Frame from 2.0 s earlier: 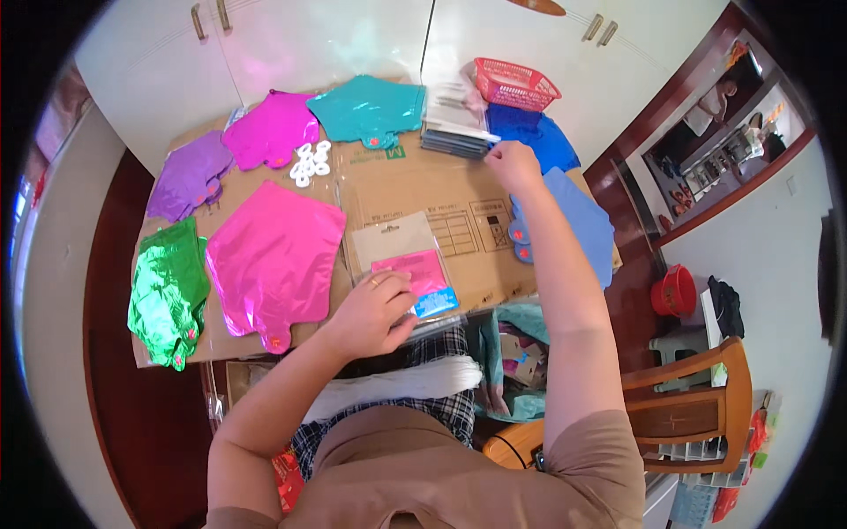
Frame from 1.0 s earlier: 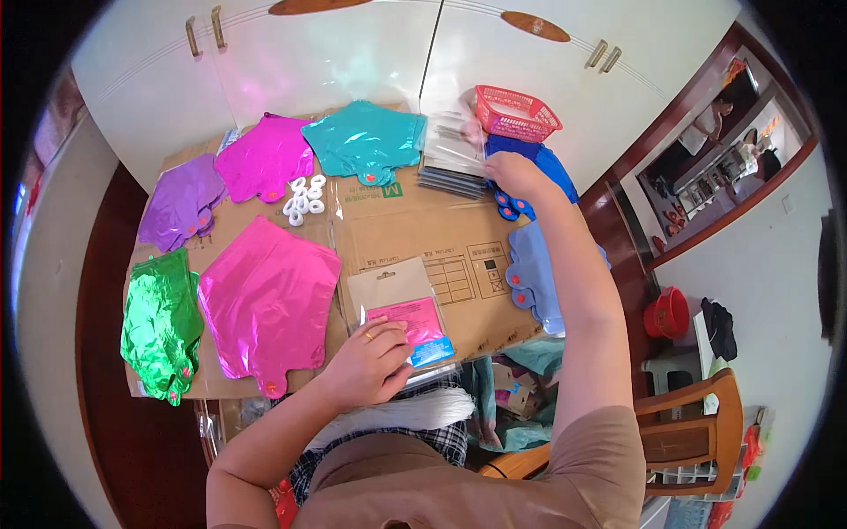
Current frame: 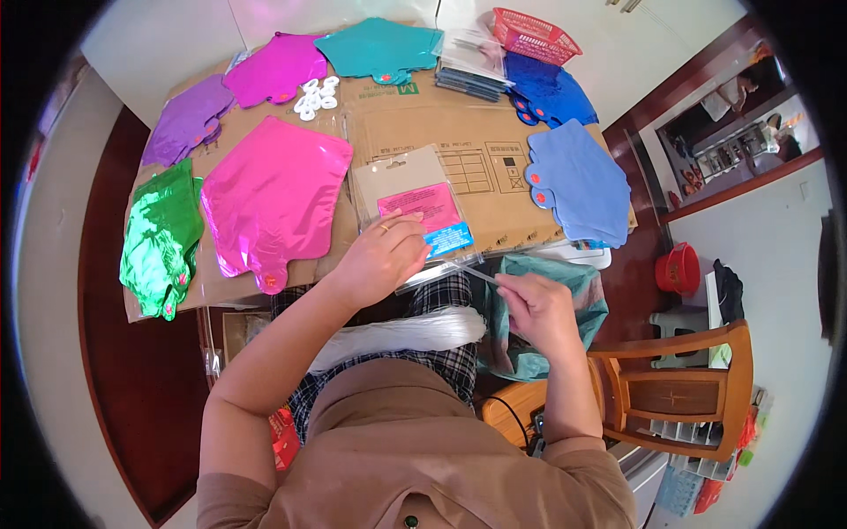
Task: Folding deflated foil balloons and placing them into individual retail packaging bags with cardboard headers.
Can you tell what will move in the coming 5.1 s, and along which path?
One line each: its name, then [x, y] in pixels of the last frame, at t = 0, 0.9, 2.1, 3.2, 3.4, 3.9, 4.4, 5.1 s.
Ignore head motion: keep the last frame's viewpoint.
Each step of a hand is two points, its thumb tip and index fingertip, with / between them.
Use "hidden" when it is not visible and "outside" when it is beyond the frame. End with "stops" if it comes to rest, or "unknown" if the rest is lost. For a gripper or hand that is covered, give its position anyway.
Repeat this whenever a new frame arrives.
thin adhesive backing strip: [435, 271] hidden [441, 264] [443, 265] [444, 270] [440, 266] [441, 265] [427, 303]
right hand: [504, 290]/[504, 279] [473, 242]/[462, 214] [476, 259]/[478, 246] [485, 258]/[487, 255] [487, 274]/[485, 266] [480, 259]/[478, 249] [481, 260]/[479, 252] [461, 345]/[464, 340]

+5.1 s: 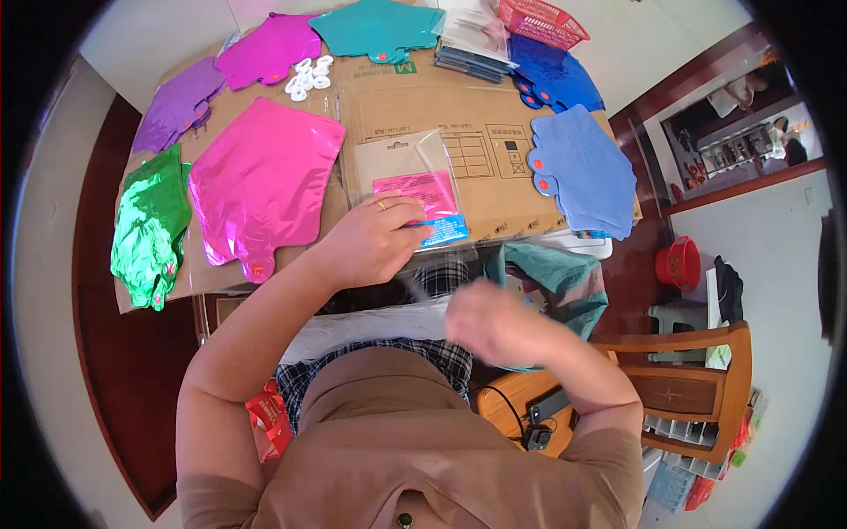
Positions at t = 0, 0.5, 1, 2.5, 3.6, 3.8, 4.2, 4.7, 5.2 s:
clear retail bag with header card and folded pink balloon: [409, 192] [391, 193] [392, 200] [401, 248] [374, 279] [377, 287] [379, 273] [380, 274] [373, 276]
thin adhesive backing strip: [421, 294] [415, 265] hidden hidden hidden hidden hidden hidden hidden
left hand: [408, 250]/[429, 230] [385, 262]/[390, 240] [373, 267]/[370, 256] [382, 298]/[375, 279] [360, 278]/[371, 246] [363, 283]/[372, 249] [376, 272]/[385, 256] [380, 276]/[386, 260] [367, 270]/[375, 252]
right hand: [456, 338]/[459, 333] [452, 273]/[460, 275] [447, 263]/[434, 237] [423, 231]/[426, 211] [427, 273]/[406, 259] [430, 281]/[416, 274] [412, 263]/[428, 216] [428, 258]/[432, 209] [424, 265]/[415, 223]

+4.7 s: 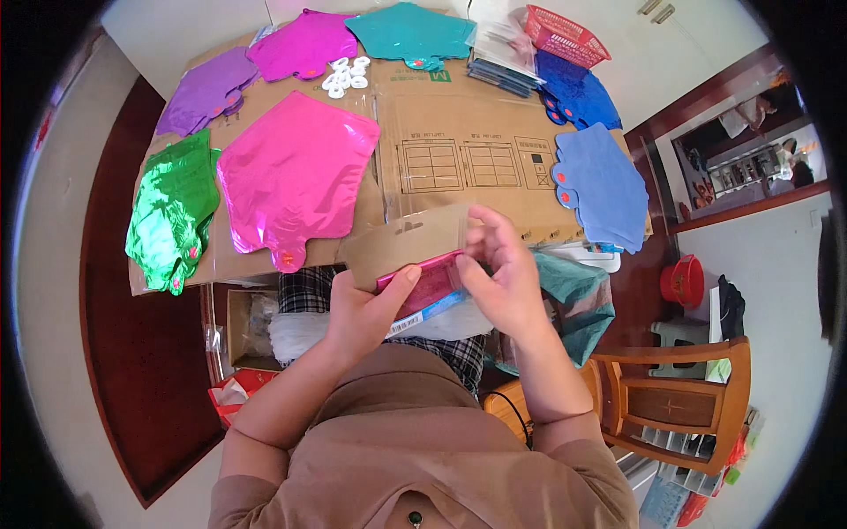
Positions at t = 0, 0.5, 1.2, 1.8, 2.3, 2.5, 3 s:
clear retail bag with header card and folded pink balloon: [413, 271] [406, 272] [409, 278] [413, 269] [411, 265] [413, 267] [418, 296]
right hand: [459, 258]/[466, 213] [455, 264]/[449, 224] [454, 271]/[450, 266] [447, 267]/[465, 221] [452, 260]/[469, 206] [447, 259]/[461, 206] [449, 304]/[442, 304]

